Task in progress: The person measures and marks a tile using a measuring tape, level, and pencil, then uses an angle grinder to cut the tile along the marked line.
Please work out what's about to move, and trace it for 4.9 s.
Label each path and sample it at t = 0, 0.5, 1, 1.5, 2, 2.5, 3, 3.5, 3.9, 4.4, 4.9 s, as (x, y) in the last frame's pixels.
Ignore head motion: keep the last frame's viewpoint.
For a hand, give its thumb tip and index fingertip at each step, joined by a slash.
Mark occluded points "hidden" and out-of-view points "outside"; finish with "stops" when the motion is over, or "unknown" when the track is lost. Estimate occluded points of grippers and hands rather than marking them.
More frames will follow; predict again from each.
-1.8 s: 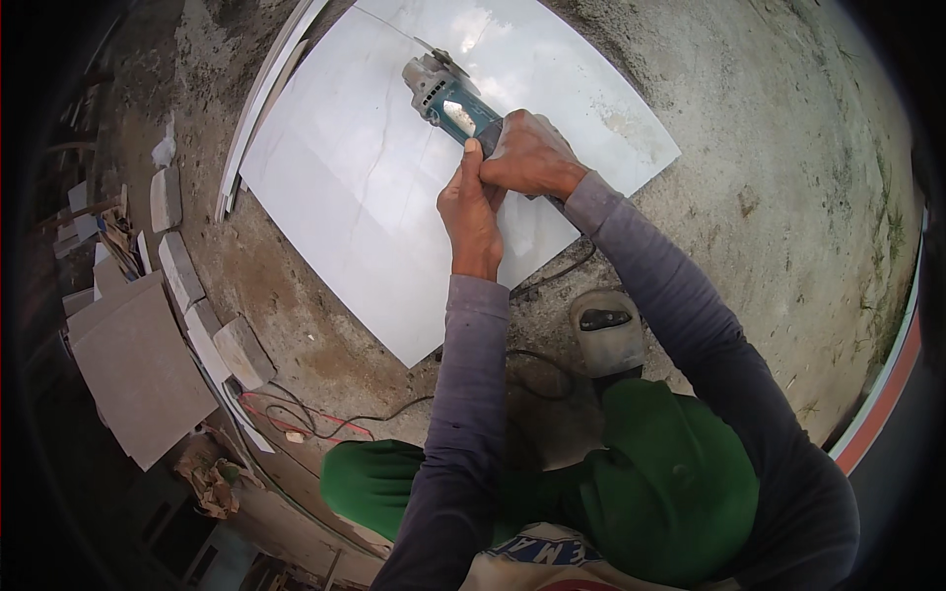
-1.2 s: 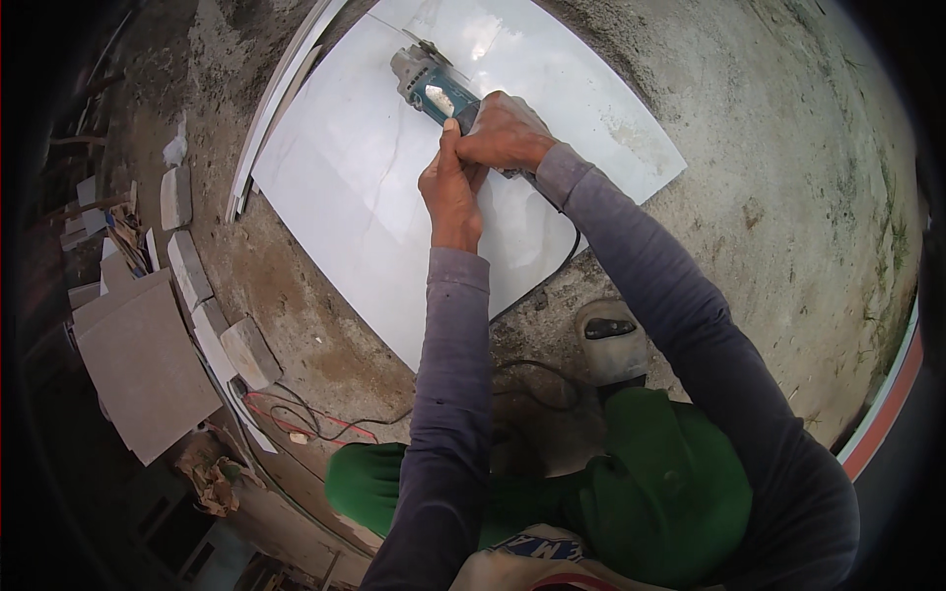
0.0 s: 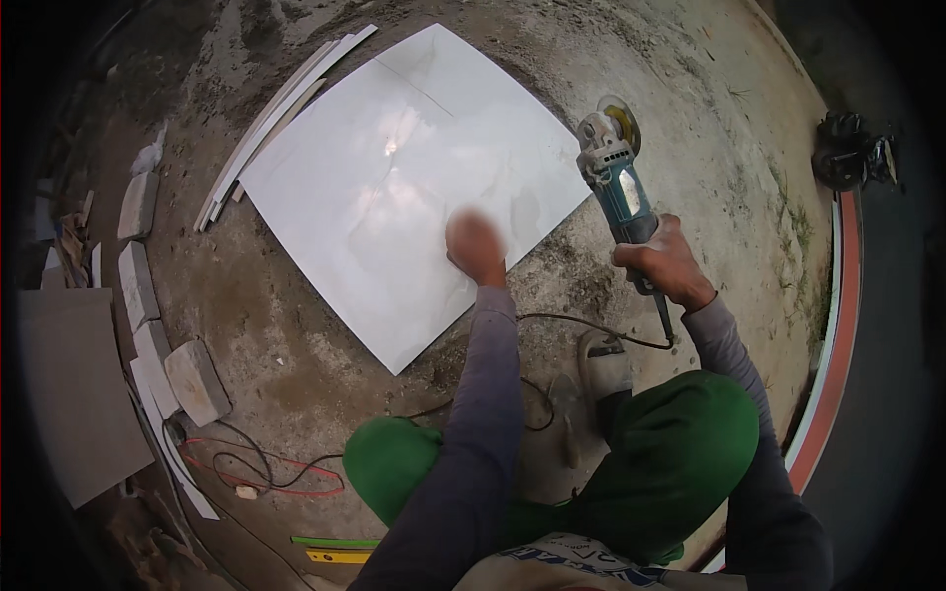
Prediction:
teal corded angle grinder: (621, 186) (487, 163) (451, 140) (451, 140) (448, 141) (449, 140) (458, 147) (465, 152) (469, 149) (468, 151) (487, 158)
left hand: (476, 207)/(480, 210) (506, 183)/(515, 187) (459, 149)/(463, 161) (458, 150)/(461, 161) (454, 151)/(454, 158) (453, 148)/(454, 158) (466, 157)/(467, 169) (476, 165)/(473, 175) (478, 166)/(478, 176) (474, 165)/(480, 179) (500, 180)/(503, 189)
right hand: (618, 249)/(638, 230) (508, 213)/(520, 212) (464, 180)/(474, 175) (463, 181)/(474, 178) (463, 178)/(474, 175) (462, 178)/(472, 175) (471, 188)/(482, 185) (484, 197)/(491, 192) (487, 196)/(496, 192) (482, 197)/(492, 193) (509, 213)/(519, 205)

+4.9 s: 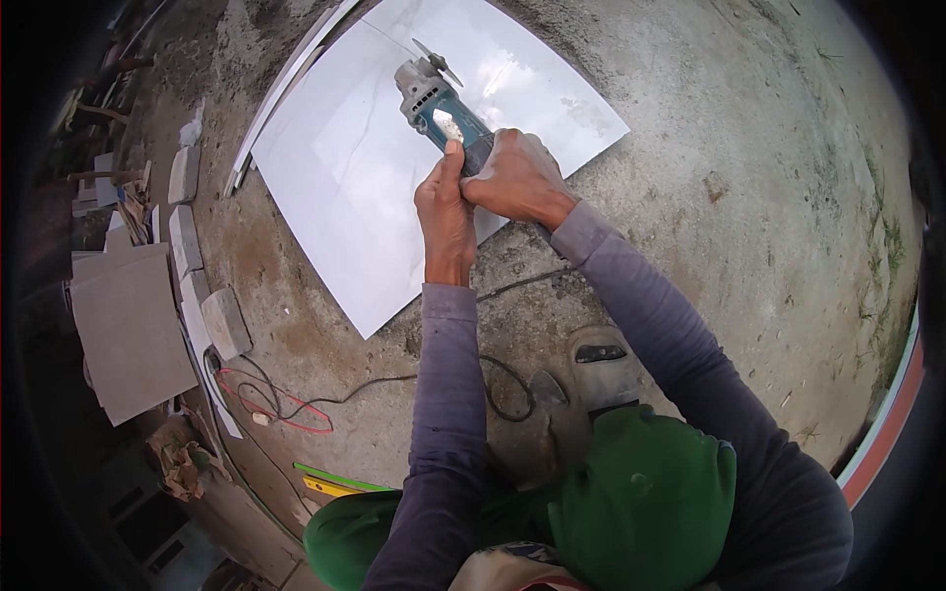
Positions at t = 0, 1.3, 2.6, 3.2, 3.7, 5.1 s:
teal corded angle grinder: (445, 117) (482, 159) (477, 193) (496, 176) (478, 173) (438, 192)
left hand: (451, 143)/(474, 151) (457, 196)/(501, 174) (464, 217)/(498, 192) (480, 203)/(517, 188) (476, 194)/(501, 191) (447, 215)/(467, 208)
right hand: (471, 182)/(499, 170) (511, 245)/(533, 196) (503, 259)/(539, 222) (532, 244)/(554, 221) (494, 249)/(523, 233) (466, 266)/(489, 238)

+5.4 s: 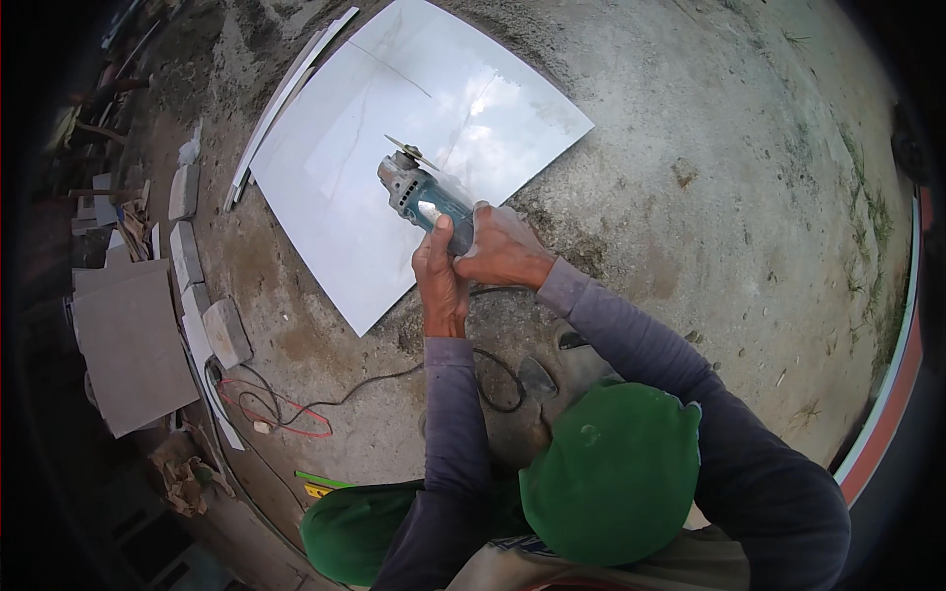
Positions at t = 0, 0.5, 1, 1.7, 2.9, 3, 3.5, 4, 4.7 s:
teal corded angle grinder: (423, 197) (539, 182) (535, 176) (424, 230) (495, 239) (491, 239) (473, 241) (465, 244) (465, 249)
left hand: (441, 217)/(457, 209) (517, 192)/(544, 199) (514, 188)/(540, 186) (438, 222)/(455, 201) (501, 265)/(526, 233) (499, 267)/(524, 233) (484, 276)/(509, 233) (475, 280)/(502, 234) (475, 296)/(500, 236)
right hand: (461, 258)/(486, 229) (541, 250)/(551, 233) (547, 249)/(558, 215) (488, 258)/(479, 208) (522, 306)/(533, 257) (520, 306)/(527, 261) (502, 311)/(503, 273) (495, 317)/(494, 287) (500, 317)/(493, 281)

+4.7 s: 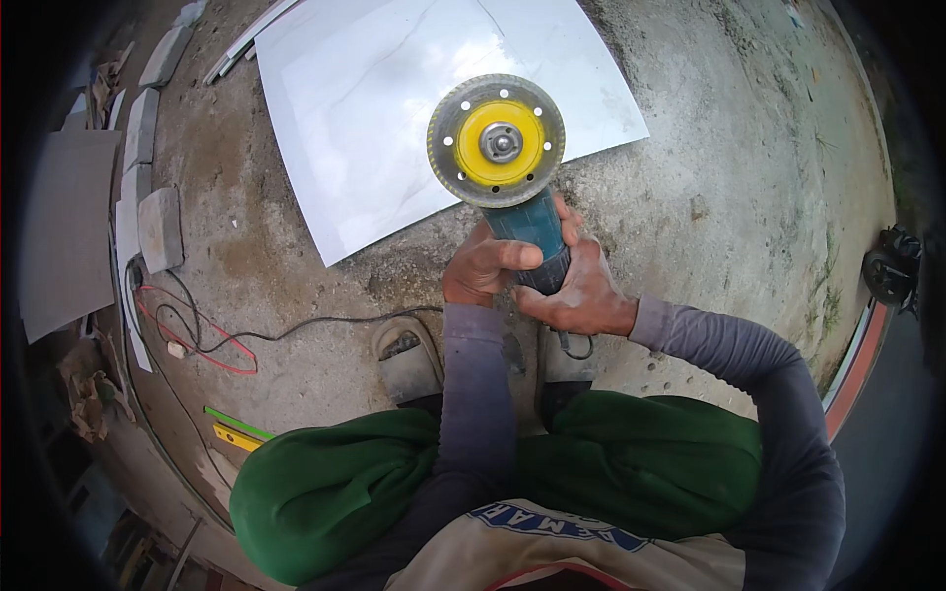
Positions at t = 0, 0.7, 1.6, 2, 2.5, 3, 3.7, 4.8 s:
teal corded angle grinder: (516, 204) (492, 170) (495, 168) (485, 166) (542, 137) (557, 117) (546, 110) (518, 108)
left hand: (531, 260)/(563, 204) (536, 181)/(527, 166) (534, 181)/(520, 162) (525, 172)/(519, 166) (520, 129)/(548, 123) (529, 117)/(551, 109) (518, 113)/(544, 115) (490, 114)/(522, 114)
right hand: (524, 288)/(523, 247) (513, 165)/(512, 109) (546, 158)/(551, 125) (530, 250)/(541, 190) (555, 210)/(564, 160) (577, 196)/(563, 166) (557, 188)/(546, 182) (529, 185)/(537, 172)

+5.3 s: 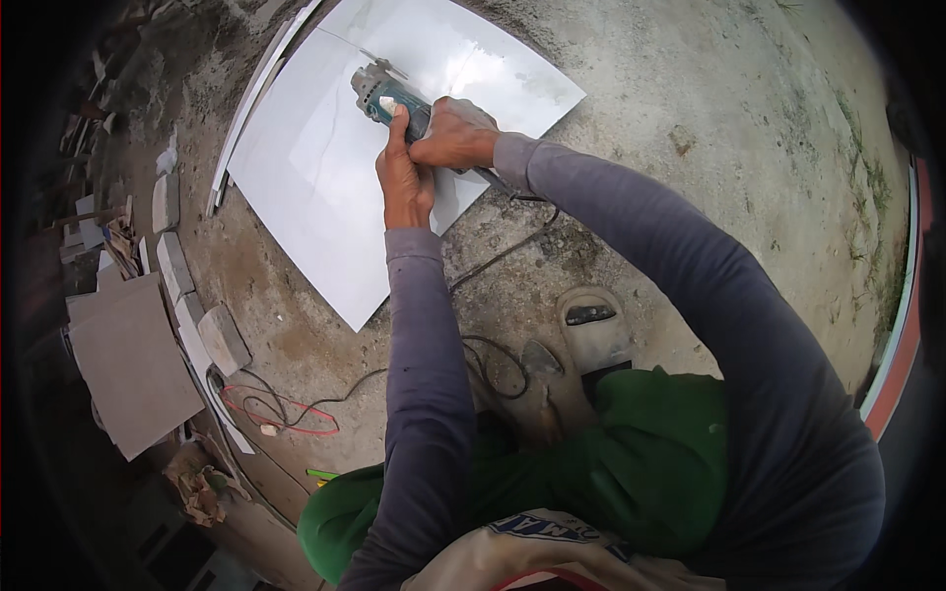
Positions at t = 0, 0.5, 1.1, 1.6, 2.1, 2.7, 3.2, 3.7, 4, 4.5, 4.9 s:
teal corded angle grinder: (392, 100) (390, 99) (389, 97) (390, 95) (387, 88) (323, 54) (309, 43) stops
left hand: (399, 111)/(415, 113) (395, 106)/(411, 109) (398, 105)/(414, 111) (397, 104)/(414, 111) (392, 98)/(410, 105) (358, 140)/(334, 138) (364, 127)/(328, 131) (370, 110)/(322, 118) unknown
right hand: (416, 154)/(448, 147) (404, 148)/(433, 134) (412, 148)/(437, 137) (413, 145)/(441, 137) (412, 140)/(434, 129) (339, 85)/(357, 77) (324, 72)/(340, 63) stops

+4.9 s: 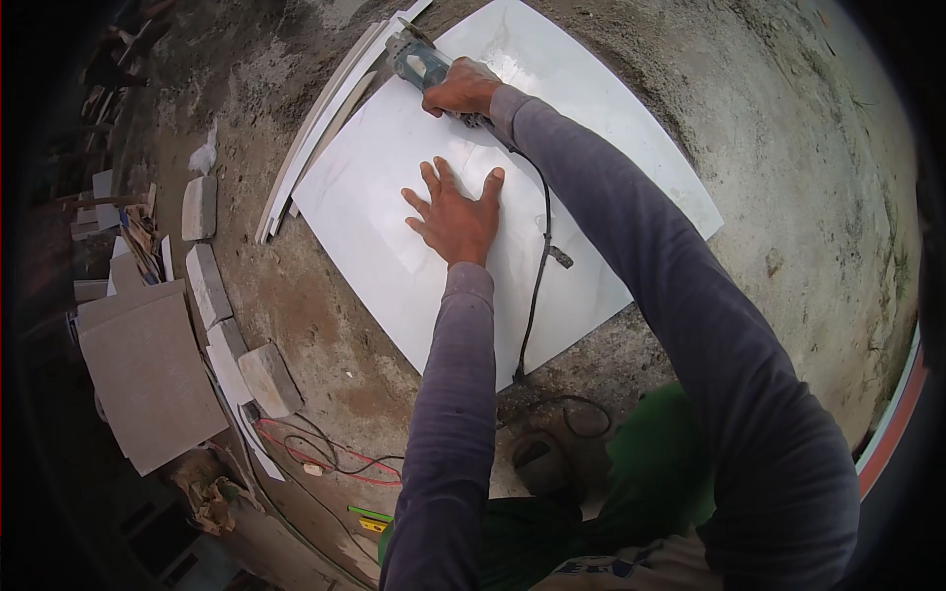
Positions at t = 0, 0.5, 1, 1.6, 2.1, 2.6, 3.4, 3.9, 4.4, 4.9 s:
teal corded angle grinder: (421, 64) (426, 67) (428, 72) (427, 72) (432, 75) (437, 78) (443, 83) (447, 86) stops
right hand: (440, 111)/(452, 105) (444, 116)/(456, 111) (448, 119)/(460, 113) (447, 119)/(460, 112) (451, 121)/(465, 116) (457, 126)/(471, 120) (463, 132)/(477, 127) (467, 136)/(480, 130) (470, 140)/(484, 135) (473, 143)/(485, 136)

